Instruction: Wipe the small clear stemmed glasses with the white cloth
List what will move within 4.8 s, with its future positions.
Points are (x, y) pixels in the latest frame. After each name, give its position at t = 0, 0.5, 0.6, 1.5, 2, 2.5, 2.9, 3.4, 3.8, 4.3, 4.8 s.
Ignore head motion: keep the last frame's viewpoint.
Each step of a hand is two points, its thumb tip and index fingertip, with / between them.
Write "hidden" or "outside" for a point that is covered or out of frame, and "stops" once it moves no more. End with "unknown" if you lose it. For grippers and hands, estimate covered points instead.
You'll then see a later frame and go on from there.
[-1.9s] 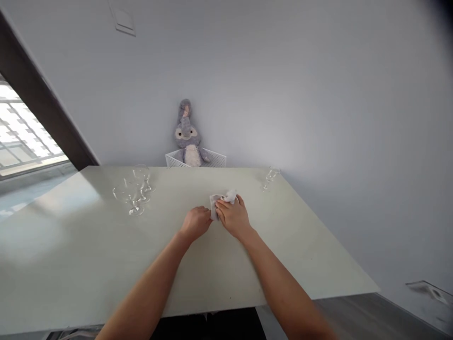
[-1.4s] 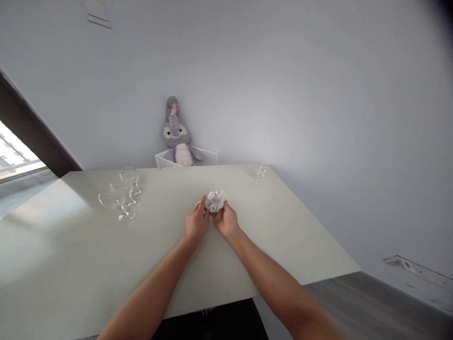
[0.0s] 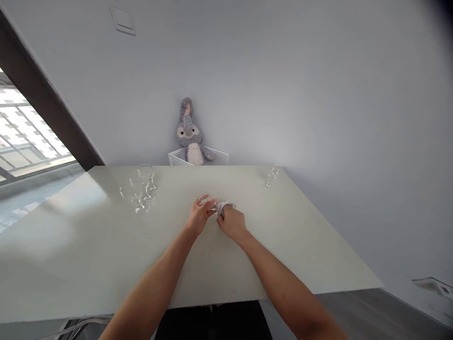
white cloth: (224, 209) (221, 205) (221, 207) (219, 227) (219, 227) (219, 227) (212, 228) (223, 213) (224, 216) (239, 209) (215, 218)
small clear stemmed glass: (210, 204) (203, 202) (206, 203) (227, 216) (273, 182) stops
small clear stemmed glass: (132, 195) (132, 195) (132, 195) (132, 195) (132, 195) (132, 195) (132, 195) (132, 195) (129, 197) (182, 192) (204, 198)
left hand: (209, 199)/(207, 196) (206, 200)/(198, 196) (215, 207)/(204, 197) (229, 225)/(222, 204) (227, 219)/(223, 200) (222, 214)/(221, 201) (191, 199)/(194, 195) (121, 208)/(133, 205) (114, 202)/(130, 198) (181, 187)/(179, 189) (210, 201)/(205, 193)
right hand: (220, 215)/(219, 211) (225, 205)/(223, 204) unknown

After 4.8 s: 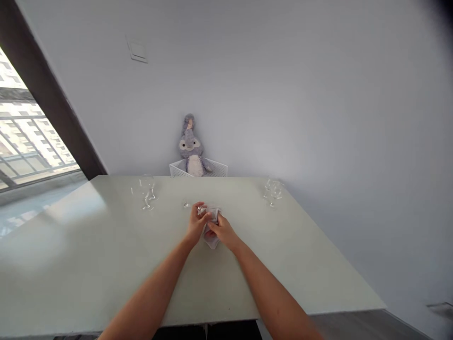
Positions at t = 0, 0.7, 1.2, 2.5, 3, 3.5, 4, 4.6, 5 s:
white cloth: (212, 230) (212, 221) (213, 219) (207, 226) (215, 219) (219, 220) (227, 224) (217, 212) (219, 206)
small clear stemmed glass: (202, 210) (207, 211) (208, 212) (206, 212) (209, 212) (216, 212) (221, 220) (216, 215) (215, 210)
left hand: (208, 213)/(203, 205) (205, 210)/(210, 204) (204, 210)/(205, 203) (204, 210)/(207, 207) (204, 210)/(209, 209) (210, 216)/(210, 214) (215, 226)/(217, 223) (214, 227)/(212, 227) (213, 219)/(214, 214)
right hand: (207, 222)/(205, 214) (211, 219)/(209, 220) (214, 215)/(212, 218) (214, 216)/(211, 218) (214, 218)/(211, 220) (215, 216)/(216, 221) (229, 227)/(228, 227) (219, 215)/(216, 212) (228, 209)/(219, 209)

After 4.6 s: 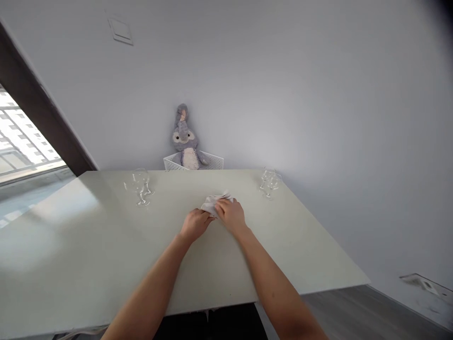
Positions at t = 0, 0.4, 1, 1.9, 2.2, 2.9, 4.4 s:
white cloth: (215, 204) (217, 198) (210, 211) (214, 200) (208, 229) (216, 237) (212, 231)
small clear stemmed glass: (214, 207) (213, 202) (200, 206) (198, 203) (199, 203) (222, 204) (278, 193)
left hand: (213, 219)/(211, 218) (211, 211)/(212, 206) (204, 203)/(204, 201) (200, 202)/(196, 200) (204, 204)/(193, 194) (225, 222)/(212, 198) (172, 201)/(167, 199)
right hand: (217, 206)/(214, 204) (227, 200)/(218, 201) (208, 217)/(209, 219) (219, 206)/(218, 198) (206, 214)/(205, 221) (223, 203)/(221, 201) (219, 236)/(211, 234)

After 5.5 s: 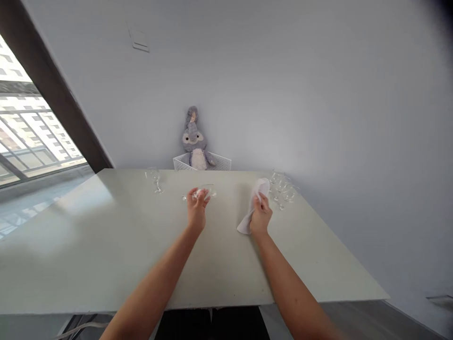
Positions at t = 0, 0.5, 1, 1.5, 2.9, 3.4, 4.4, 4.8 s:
white cloth: (253, 207) (221, 225) (218, 220) (214, 221) (230, 227) (242, 194) (226, 201) (225, 206)
small clear stemmed glass: (203, 194) (216, 207) (217, 213) (215, 211) (227, 210) (216, 201) (224, 202) (222, 195)
left hand: (202, 194)/(199, 191) (219, 207)/(219, 200) (214, 204)/(221, 206) (213, 203)/(219, 204) (219, 215)/(221, 208) (209, 209)/(209, 207) (218, 211)/(218, 200) (223, 214)/(222, 200)
right hand: (254, 199)/(254, 194) (223, 215)/(219, 210) (214, 226)/(214, 220) (214, 226)/(215, 219) (229, 214)/(226, 212) (236, 205)/(233, 196) (232, 203)/(222, 200) (224, 211)/(223, 212)

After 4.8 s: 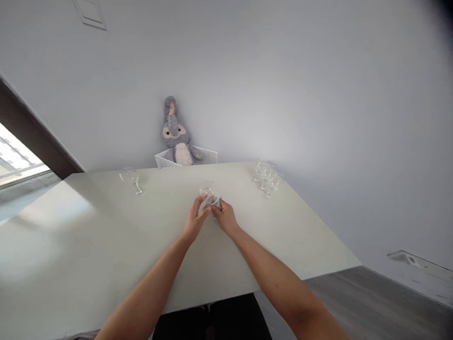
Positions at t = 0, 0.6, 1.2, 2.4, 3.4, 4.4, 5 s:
white cloth: (212, 202) (197, 232) (213, 208) (206, 229) (206, 229) (205, 223) (210, 214)
small clear stemmed glass: (207, 191) (195, 203) (195, 203) (193, 208) (282, 195) stops
small clear stemmed glass: (131, 179) (131, 179) (131, 179) (131, 179) (131, 179) (131, 179) (148, 176)
left hand: (210, 210)/(208, 196) (193, 206)/(204, 203) (207, 206)/(196, 198) (205, 212)/(189, 199) (220, 220)/(218, 205) (126, 189)/(139, 181) (136, 175)/(145, 178)
right hand: (211, 207)/(210, 208) (201, 220)/(197, 225) (212, 212)/(211, 209) (209, 210)/(207, 203) (279, 204)/(279, 201) (211, 211)/(212, 208) (222, 198)/(224, 203)

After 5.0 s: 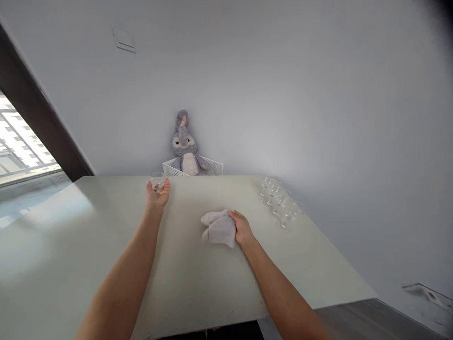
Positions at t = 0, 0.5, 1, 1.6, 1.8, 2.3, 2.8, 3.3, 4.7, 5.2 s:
white cloth: (219, 228) (233, 211) (223, 202) (219, 239) (213, 236) (218, 228) (226, 223) (212, 234) (213, 233) (213, 238)
small clear stemmed glass: (159, 184) (214, 210) (203, 211) (214, 219) (214, 220) (208, 215) (201, 214) (199, 215) (212, 221) (213, 221)
left hand: (147, 182)/(155, 186) (205, 204)/(212, 207) (200, 208)/(199, 205) (213, 217)/(213, 211) (212, 214)/(215, 214) (208, 213)/(205, 208) (204, 211)/(199, 207) (202, 212)/(198, 208) (207, 212)/(215, 213) (212, 216)/(215, 211)
right hand: (230, 211)/(232, 217) (238, 209)/(240, 205) (225, 219)/(223, 207) (225, 221)/(213, 220) (212, 235)/(209, 229) (220, 219)/(216, 224) (231, 215)/(232, 215) (219, 224)/(212, 213) (209, 236)/(207, 224) (212, 230)/(211, 220)

